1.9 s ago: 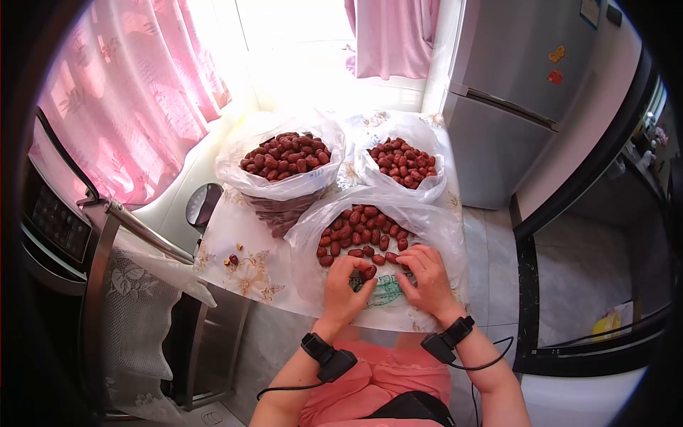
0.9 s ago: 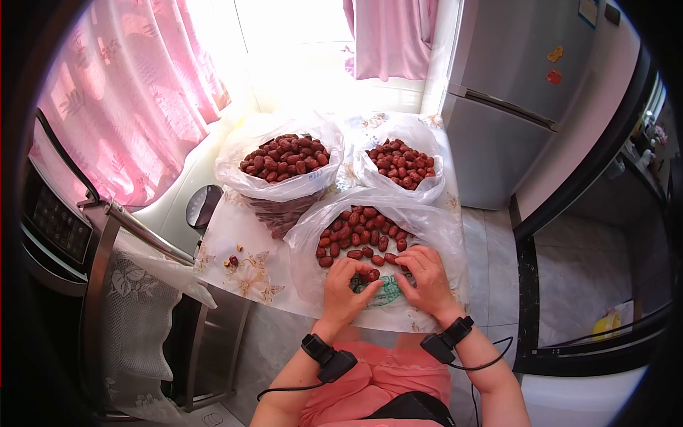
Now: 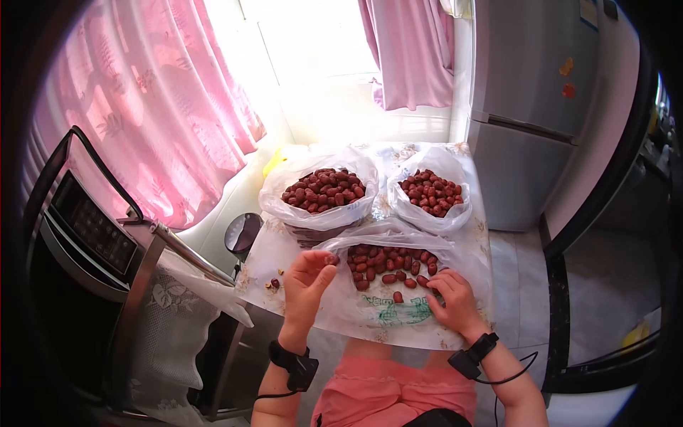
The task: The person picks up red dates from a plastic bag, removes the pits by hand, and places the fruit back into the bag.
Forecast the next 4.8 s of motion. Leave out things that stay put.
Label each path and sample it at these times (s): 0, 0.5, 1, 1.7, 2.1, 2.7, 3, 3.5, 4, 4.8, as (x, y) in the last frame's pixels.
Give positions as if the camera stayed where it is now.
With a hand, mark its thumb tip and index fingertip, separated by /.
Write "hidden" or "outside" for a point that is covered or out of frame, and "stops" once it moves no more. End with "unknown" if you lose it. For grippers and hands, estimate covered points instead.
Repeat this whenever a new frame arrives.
red date: (332, 259) (312, 239) (308, 229) hidden hidden hidden hidden hidden hidden hidden
red date: (410, 283) (410, 283) (410, 283) (410, 283) (409, 283) (405, 296) (404, 298) (383, 277) (376, 296) hidden
left hand: (331, 264)/(331, 255) (316, 248)/(306, 233) (309, 239)/(306, 223) (327, 220)/(326, 204) (405, 288)/(409, 280) (404, 303)/(400, 291) (402, 304)/(397, 295) (384, 283)/(382, 271) (377, 302)/(378, 293) (393, 304)/(390, 299)

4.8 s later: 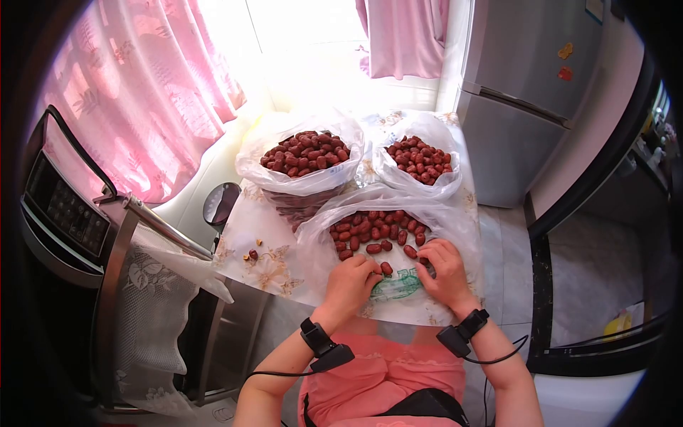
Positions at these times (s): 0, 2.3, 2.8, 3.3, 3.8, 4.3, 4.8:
red date: hidden (255, 278) (254, 277) (324, 296) (378, 281) hidden hidden
left hand: (379, 277)/(376, 272) (262, 281)/(251, 275) (256, 279)/(252, 270) (322, 301)/(329, 291) (375, 281)/(373, 265) (374, 285)/(374, 277) (376, 286)/(374, 281)

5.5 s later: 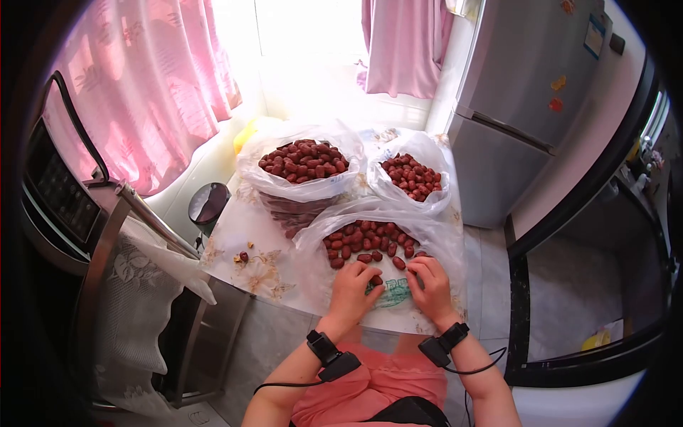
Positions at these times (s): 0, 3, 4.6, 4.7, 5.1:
left hand: (378, 287)/(377, 270) (377, 291)/(367, 281) unknown

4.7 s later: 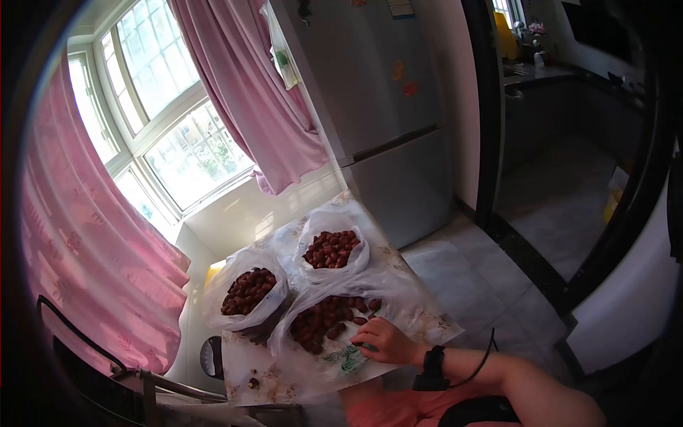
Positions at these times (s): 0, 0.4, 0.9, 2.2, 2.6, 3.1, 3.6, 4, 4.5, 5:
red date: (328, 334) (328, 334) (328, 334) (328, 334) (331, 334) (335, 334) (343, 343) (342, 342) (345, 343) hidden
red date: (360, 321) (360, 321) (360, 321) (360, 321) (360, 321) (360, 321) (360, 321) (359, 319) (367, 322) (366, 338)

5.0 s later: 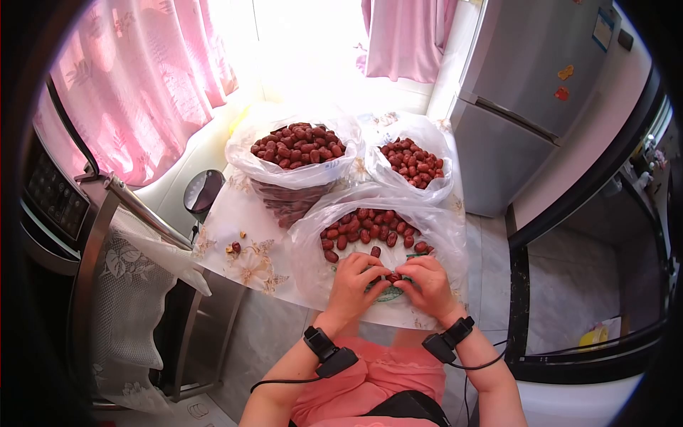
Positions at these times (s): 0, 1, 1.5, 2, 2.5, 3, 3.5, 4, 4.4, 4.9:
red date: (376, 252) (376, 252) (376, 252) (378, 261) (381, 271) (379, 268) (381, 273) (377, 270) (374, 271) (370, 272)
red date: (393, 278) (402, 274) (404, 272) (406, 270) (409, 269) (408, 268) (410, 267) (412, 263) (427, 243) hidden
left hand: (386, 284)/(386, 271) (386, 285)/(387, 272) (382, 278)/(383, 261) (372, 276)/(381, 267) (377, 277)/(383, 267) (377, 276)/(381, 262) (384, 282)/(377, 266) (375, 279)/(380, 263) (368, 275)/(382, 262) (370, 273)/(379, 259)
right hand: (395, 285)/(400, 269) (402, 279)/(403, 271) (403, 276)/(406, 269) (402, 275)/(408, 267) (400, 275)/(411, 265) (401, 274)/(410, 264) (402, 274)/(410, 262) (409, 269)/(414, 257) (424, 250)/(432, 238) (413, 227)/(414, 214)

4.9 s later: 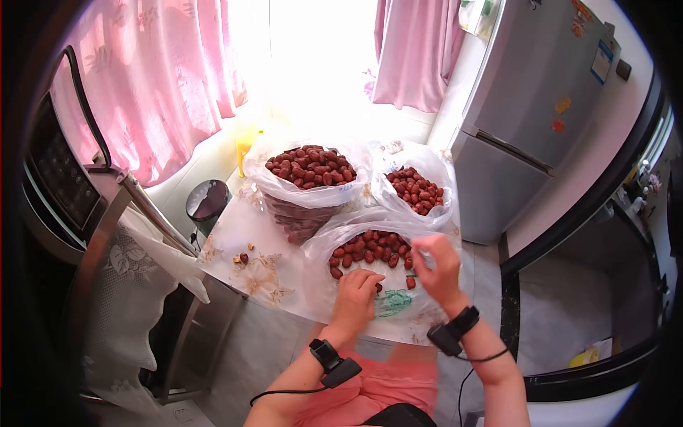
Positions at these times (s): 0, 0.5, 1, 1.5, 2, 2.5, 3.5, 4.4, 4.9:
red date: (411, 282) (402, 284) (393, 287) (401, 284) (410, 280) (410, 280) (410, 280) (381, 289) (392, 284)
right hand: (416, 249)/(418, 237) (403, 270)/(410, 258) (393, 292)/(394, 281) (390, 295)/(391, 281) (417, 369)/(421, 364) (427, 384)/(427, 377) (427, 397)/(425, 395) (382, 298)/(384, 283) (392, 290)/(395, 278)

